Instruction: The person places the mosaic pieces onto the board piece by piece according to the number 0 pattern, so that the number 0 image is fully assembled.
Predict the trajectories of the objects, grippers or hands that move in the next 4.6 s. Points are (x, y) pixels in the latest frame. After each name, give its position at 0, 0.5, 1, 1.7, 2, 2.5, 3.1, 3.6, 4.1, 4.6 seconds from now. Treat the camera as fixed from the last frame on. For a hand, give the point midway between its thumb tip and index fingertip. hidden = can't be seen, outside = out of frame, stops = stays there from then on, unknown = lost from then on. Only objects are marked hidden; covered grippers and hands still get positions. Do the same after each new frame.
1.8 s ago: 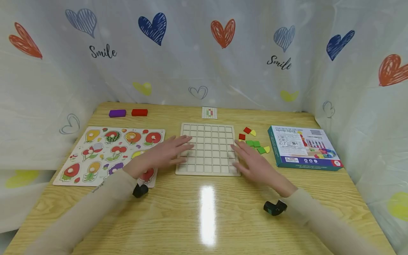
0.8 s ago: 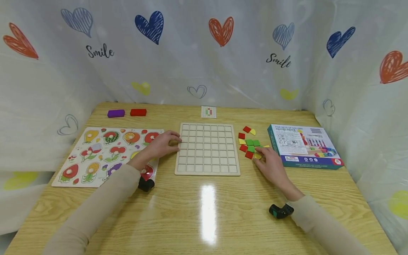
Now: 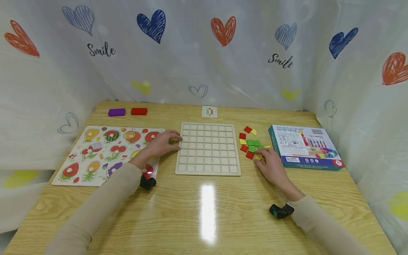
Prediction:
yellow mosaic piece: (258, 157) (257, 158) (256, 152) (228, 133) (214, 129) (204, 129) (200, 133) stops
right hand: (254, 157) (254, 157) (253, 151) (225, 134) (211, 130) (201, 129) (198, 133) (198, 133) (199, 133) (217, 133)

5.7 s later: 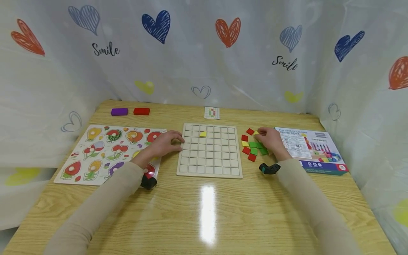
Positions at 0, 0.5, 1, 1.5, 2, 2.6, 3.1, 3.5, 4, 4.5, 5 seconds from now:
yellow mosaic piece: (256, 133) (256, 133) (256, 133) (256, 133) (243, 132) (222, 134) (218, 135) stops
right hand: (255, 132) (254, 132) (254, 133) (255, 132) (240, 131) (220, 134) (216, 135) stops

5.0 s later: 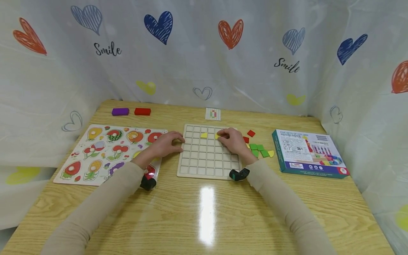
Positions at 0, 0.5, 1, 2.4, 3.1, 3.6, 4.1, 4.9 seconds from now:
red square mosaic piece: (251, 133) (251, 133) (251, 133) (251, 133) (251, 132) (232, 131) (215, 134) (211, 135)
right hand: (217, 136) (238, 126) (251, 128) (251, 132) (251, 132) (231, 131) (214, 134) (209, 135)

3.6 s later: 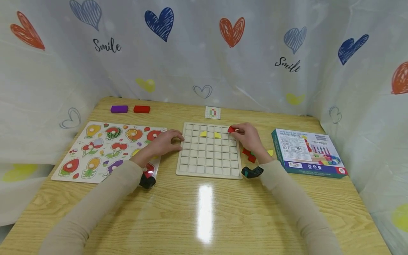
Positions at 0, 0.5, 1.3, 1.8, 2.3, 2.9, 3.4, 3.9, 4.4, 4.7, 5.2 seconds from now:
red square mosaic piece: (231, 130) (215, 133) (210, 134) stops
right hand: (230, 130) (213, 133) (209, 134) (209, 134) (219, 129) (248, 132) (247, 136) stops

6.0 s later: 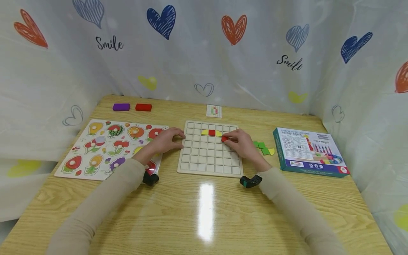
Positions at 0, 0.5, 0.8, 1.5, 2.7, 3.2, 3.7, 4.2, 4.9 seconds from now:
right hand: (223, 138) (219, 139) (219, 140) (222, 140) (248, 150) (248, 150) (248, 150) (248, 150) (248, 146)

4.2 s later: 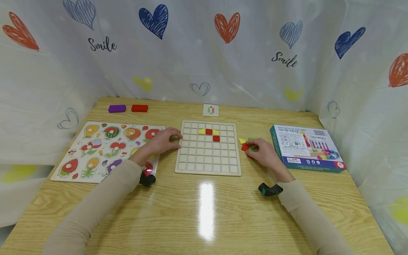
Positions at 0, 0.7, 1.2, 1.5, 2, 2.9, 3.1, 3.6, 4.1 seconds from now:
red square mosaic piece: (245, 147) (245, 144) (226, 145) (218, 145) stops
right hand: (245, 148) (245, 145) (227, 145) (219, 145) (216, 145) (216, 145) (215, 145) (227, 143) (252, 156)

